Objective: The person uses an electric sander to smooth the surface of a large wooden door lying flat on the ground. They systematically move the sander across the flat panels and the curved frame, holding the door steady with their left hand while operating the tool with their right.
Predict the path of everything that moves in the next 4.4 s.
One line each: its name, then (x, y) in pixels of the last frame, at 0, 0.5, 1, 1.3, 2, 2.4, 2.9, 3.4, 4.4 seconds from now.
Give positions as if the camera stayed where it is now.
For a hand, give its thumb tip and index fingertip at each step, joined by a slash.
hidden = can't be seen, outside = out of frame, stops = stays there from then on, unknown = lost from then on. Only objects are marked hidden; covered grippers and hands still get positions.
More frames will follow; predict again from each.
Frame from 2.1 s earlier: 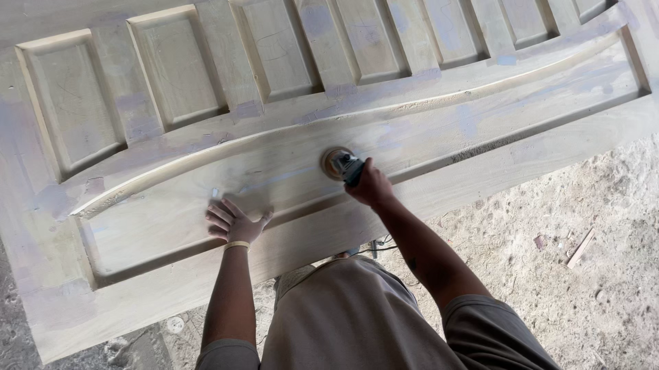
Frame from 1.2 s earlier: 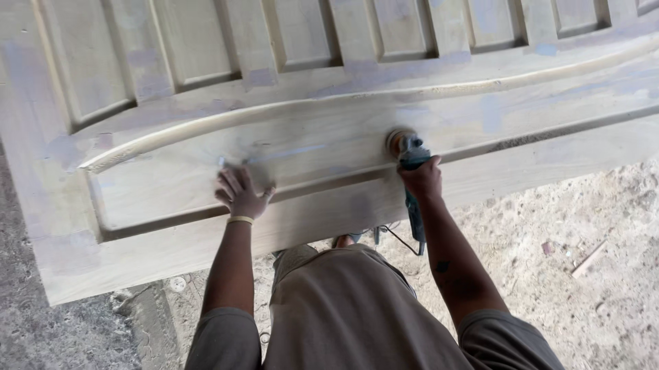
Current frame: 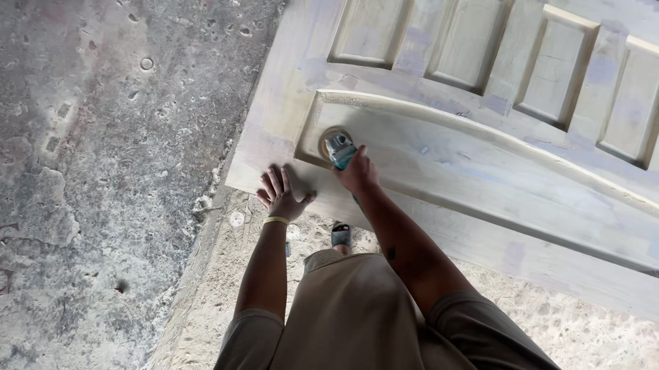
teal electric disc sander: (342, 153) (408, 161) (489, 191) (523, 206) (602, 227) (500, 178) (480, 169) (562, 196) (463, 156)
left hand: (315, 198)/(281, 168) (309, 195)/(271, 167) (394, 195)/(373, 166) (411, 199)/(390, 168) (419, 201)/(399, 173) (409, 192)/(393, 167) (391, 201)/(372, 171) (395, 208)/(368, 172) (399, 206)/(371, 168)
right hand: (335, 170)/(359, 151) (398, 177)/(424, 166) (477, 203)/(505, 196) (512, 219)/(540, 214) (585, 230)/(616, 241) (489, 192)/(519, 182) (472, 186)/(495, 174) (543, 195)/(580, 208) (457, 172)/(482, 159)

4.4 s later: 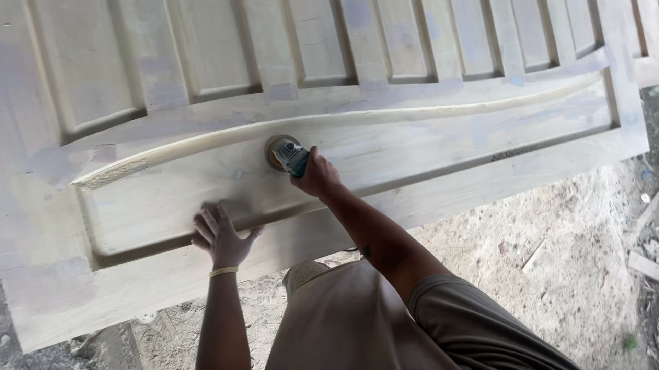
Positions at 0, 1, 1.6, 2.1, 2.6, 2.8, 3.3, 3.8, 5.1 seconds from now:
teal electric disc sander: (293, 159) (445, 139) (500, 148) (464, 157) (429, 161) (465, 158) (515, 142) (566, 133) (571, 130)
left hand: (262, 230)/(217, 204) (365, 187)/(323, 169) (371, 185)/(332, 172) (369, 176)/(333, 167) (372, 175)/(344, 165) (388, 179)/(352, 165) (438, 187)/(405, 159) (432, 192)/(401, 163) (429, 197)/(398, 164)
right hand: (294, 178)/(313, 154) (438, 155)/(459, 141) (491, 159)/(515, 146) (456, 169)/(477, 160) (427, 174)/(443, 160) (460, 170)/(478, 158) (510, 155)/(530, 143) (554, 138)/(583, 137) (561, 139)/(585, 134)

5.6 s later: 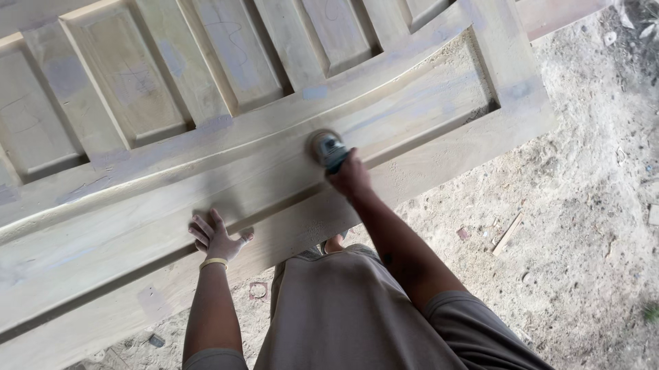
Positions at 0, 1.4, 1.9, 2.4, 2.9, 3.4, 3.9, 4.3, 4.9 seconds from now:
teal electric disc sander: (334, 155) (313, 183) (399, 153) (454, 133) (424, 118) (448, 109) (449, 108) (390, 131) (292, 172)
left hand: (252, 236)/(210, 210) (248, 229)/(209, 209) (296, 214)/(270, 196) (325, 214)/(299, 196) (329, 208)/(304, 194) (332, 210)/(308, 193) (335, 206)/(309, 191) (324, 205)/(299, 190) (245, 211)/(218, 196)
right hand: (329, 173)/(353, 152) (311, 197)/(330, 180) (391, 164)/(415, 153) (444, 147)/(473, 133) (419, 132)/(444, 113) (443, 124)/(466, 107) (439, 119)/(463, 110) (382, 145)/(406, 131) (296, 191)/(310, 168)

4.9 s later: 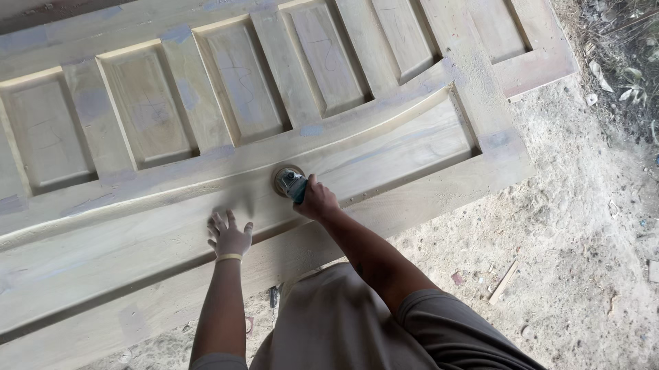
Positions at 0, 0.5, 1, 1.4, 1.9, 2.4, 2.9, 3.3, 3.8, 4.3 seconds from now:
teal electric disc sander: (295, 186) (394, 153) (418, 106) (346, 135) (374, 121) (428, 96) (452, 78) (434, 96) (439, 91) (371, 125)
left hand: (250, 223)/(227, 208) (306, 217)/(285, 189) (326, 224)/(298, 196) (329, 225)/(298, 194) (317, 210)/(265, 195) (317, 217)/(265, 199) (316, 217)/(266, 201) (316, 219)/(266, 201) stops
right hand: (299, 204)/(312, 184) (385, 166)/(409, 154) (410, 119)/(434, 104) (350, 150)/(361, 126) (376, 135)/(390, 119) (423, 109)/(444, 95) (442, 90)/(477, 75) (428, 107)/(454, 92) (430, 100)/(458, 90) (372, 139)/(387, 123)

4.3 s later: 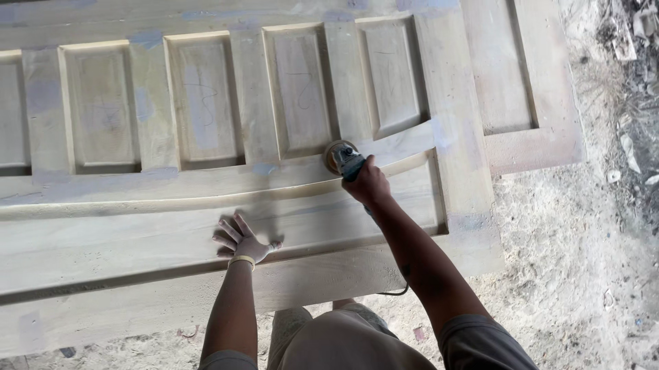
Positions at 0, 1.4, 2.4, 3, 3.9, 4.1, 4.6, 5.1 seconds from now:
teal electric disc sander: (350, 164) (244, 176) (241, 173) (287, 169) (440, 153) (458, 151) (466, 153) (462, 146)
left hand: (282, 244)/(234, 214) (168, 233)/(131, 201) (171, 231)/(135, 198) (231, 236)/(210, 197) (290, 246)/(271, 204) (290, 246)/(272, 203) (293, 246)/(275, 204) (295, 247)/(277, 203)
right hand: (348, 179)/(369, 164) (235, 191)/(264, 174) (231, 188)/(261, 177) (280, 186)/(306, 176) (427, 163)/(457, 160) (444, 161)/(475, 159) (449, 159)/(482, 161) (448, 156)/(483, 153)

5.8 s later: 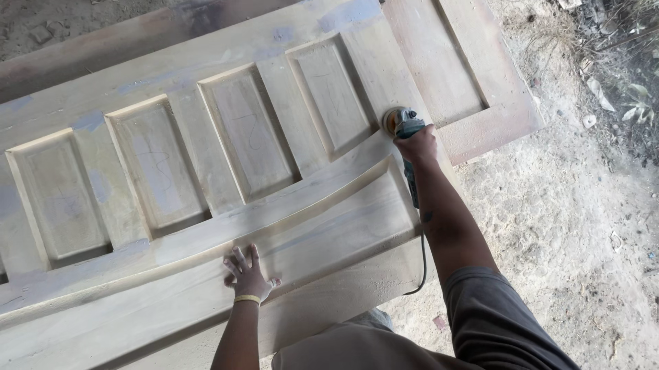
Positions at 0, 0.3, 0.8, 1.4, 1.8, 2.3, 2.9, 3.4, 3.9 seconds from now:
teal electric disc sander: (408, 128) (392, 154) (344, 204) (207, 214) (113, 229) (105, 227) (147, 207) (150, 219) (110, 231)
left hand: (282, 281)/(252, 244) (283, 279)/(253, 243) (267, 281)/(247, 251) (124, 310)/(82, 300) (76, 343)/(25, 341) (82, 340)/(33, 339) stops
right hand: (396, 141)/(427, 131) (380, 162)/(411, 150) (333, 218)/(366, 200) (196, 230)/(230, 202) (106, 247)/(132, 206) (102, 245)/(125, 214) (140, 225)/(166, 203) (135, 231)/(172, 214) (103, 250)/(132, 219)

